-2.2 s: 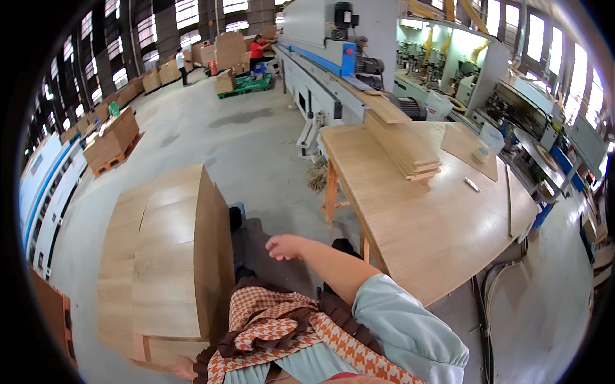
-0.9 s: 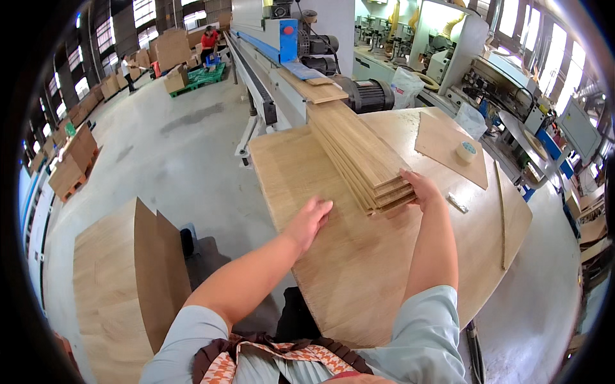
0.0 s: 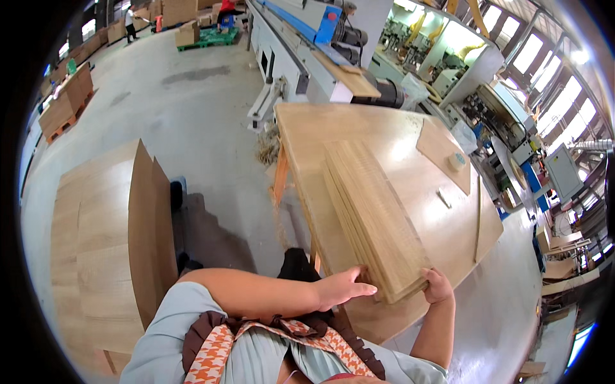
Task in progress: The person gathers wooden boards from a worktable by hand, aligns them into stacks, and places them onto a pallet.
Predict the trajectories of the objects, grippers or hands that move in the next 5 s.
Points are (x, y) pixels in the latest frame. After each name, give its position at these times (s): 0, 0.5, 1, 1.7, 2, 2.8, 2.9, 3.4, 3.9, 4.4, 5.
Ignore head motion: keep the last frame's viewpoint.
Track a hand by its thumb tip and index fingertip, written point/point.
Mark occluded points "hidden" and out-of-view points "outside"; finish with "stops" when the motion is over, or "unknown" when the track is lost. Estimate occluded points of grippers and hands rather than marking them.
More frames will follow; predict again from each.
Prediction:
stack of wooden boards: (375, 221) (372, 240) (369, 226) (357, 232) (348, 245) (387, 250) (386, 251) (382, 254) (378, 253) (367, 255) (219, 304)
left hand: (372, 285)/(374, 270) (309, 155)/(310, 154) (311, 179)/(319, 180) (283, 175)/(301, 185) (273, 210)/(285, 216) (313, 260)/(314, 195) (313, 264)/(315, 199) (310, 265)/(315, 217) (310, 265)/(314, 219) unknown
right hand: (424, 269)/(417, 259) (435, 300)/(425, 293) (434, 266)/(430, 259) (433, 262)/(428, 255) (429, 261)/(422, 250) (474, 277)/(463, 254) (468, 261)/(451, 241) (467, 262)/(444, 244) (466, 280)/(449, 263) (426, 258)/(416, 240) (298, 258)/(286, 243)

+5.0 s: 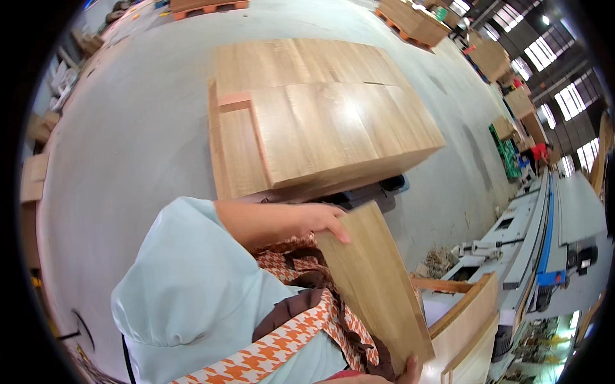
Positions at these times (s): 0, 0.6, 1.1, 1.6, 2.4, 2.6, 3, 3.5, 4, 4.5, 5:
stack of wooden boards: (377, 283) (228, 157) (241, 149) (243, 143) (249, 152) (252, 155) (255, 152) (243, 142) stops
single wooden board: hidden hidden hidden hidden hidden hidden (256, 151) (236, 157) (279, 158) (255, 142) (201, 163)
left hand: (345, 241)/(355, 232) (179, 97)/(196, 111) (212, 104)/(221, 112) (228, 143)/(239, 147) (228, 139)/(237, 143) (230, 141)/(239, 145) (227, 161)/(236, 163) (219, 177)/(223, 171) (256, 191)/(261, 173) (235, 170)/(241, 155) (198, 182)/(197, 176)
right hand: (421, 341)/(423, 326) (268, 198)/(277, 195) (256, 208)/(258, 207) (257, 202)/(259, 195) (254, 204)/(248, 196) (248, 213)/(246, 210) (277, 184)/(281, 179) (254, 212)/(261, 196) (278, 211)/(290, 194) (277, 190)/(289, 169) (298, 201)/(305, 190)

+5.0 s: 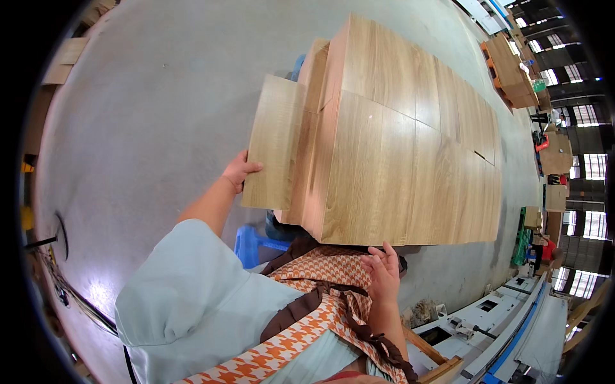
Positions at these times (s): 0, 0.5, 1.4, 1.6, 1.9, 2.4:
single wooden board: (273, 142) (287, 154) (289, 156) (281, 151) (280, 152) (288, 157)
left hand: (261, 165)/(261, 153) (269, 174)/(271, 162) (270, 178)/(272, 165) (269, 175)/(271, 163) (267, 177)/(270, 164) (275, 181)/(275, 168)
right hand: (376, 257)/(383, 243) (366, 260)/(373, 246) (362, 262)/(369, 246) (361, 262)/(367, 245) (358, 261)/(366, 243) (355, 265)/(363, 246)

